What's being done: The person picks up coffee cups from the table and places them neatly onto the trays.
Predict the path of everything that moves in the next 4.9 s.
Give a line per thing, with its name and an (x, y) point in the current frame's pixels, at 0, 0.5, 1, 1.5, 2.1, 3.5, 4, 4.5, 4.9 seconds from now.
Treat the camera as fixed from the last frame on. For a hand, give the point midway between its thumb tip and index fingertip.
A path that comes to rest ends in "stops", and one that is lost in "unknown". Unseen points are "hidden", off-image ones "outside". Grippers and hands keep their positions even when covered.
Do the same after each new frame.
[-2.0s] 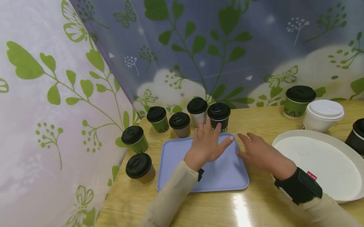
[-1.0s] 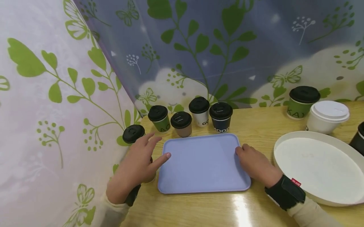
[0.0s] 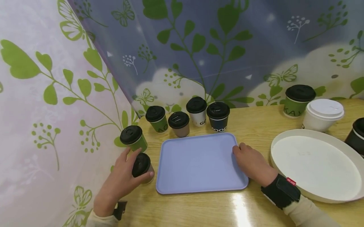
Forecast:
brown paper cup with black lid: (142, 168) (142, 168) (142, 168) (144, 168) (146, 163) (159, 163) stops
left hand: (149, 158) (149, 158) (149, 156) (150, 158) (153, 153) (165, 154) stops

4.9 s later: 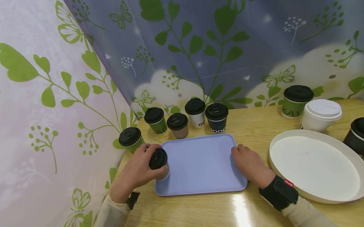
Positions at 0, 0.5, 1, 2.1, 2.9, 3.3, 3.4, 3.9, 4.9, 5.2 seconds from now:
brown paper cup with black lid: (158, 163) (158, 164) (158, 164) (160, 162) (163, 160) (165, 160) (166, 159) (167, 160) (166, 155) (166, 154)
left hand: (165, 155) (166, 155) (165, 155) (167, 153) (170, 151) (172, 151) (173, 151) (174, 151) (173, 147) (173, 147)

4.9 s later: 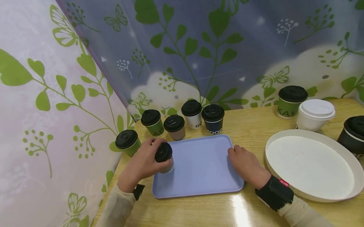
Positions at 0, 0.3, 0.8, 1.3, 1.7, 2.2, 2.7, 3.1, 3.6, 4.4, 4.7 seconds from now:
brown paper cup with black lid: (163, 157) (163, 156) (164, 153) (163, 152) (161, 152) (162, 152) (161, 151) (163, 150) (161, 147) stops
left hand: (170, 149) (170, 149) (170, 146) (169, 144) (166, 145) (168, 144) (167, 144) (168, 142) (166, 140) stops

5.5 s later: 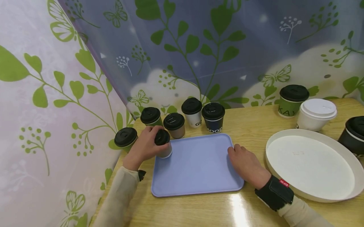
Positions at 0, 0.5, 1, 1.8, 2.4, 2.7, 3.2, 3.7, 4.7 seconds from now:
left hand: (167, 136) (168, 135) (168, 135) (169, 134) (168, 134) (159, 131) (140, 124) (136, 126) (137, 130)

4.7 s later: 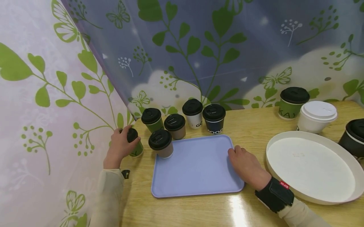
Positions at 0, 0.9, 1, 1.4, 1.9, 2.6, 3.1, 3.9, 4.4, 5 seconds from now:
green paper cup with black lid: (133, 142) (133, 145) (133, 146) (135, 149) (139, 152) (144, 156) (146, 159) (149, 162) stops
left hand: (138, 131) (138, 132) (139, 134) (142, 137) (146, 141) (152, 146) (155, 148) (159, 149) stops

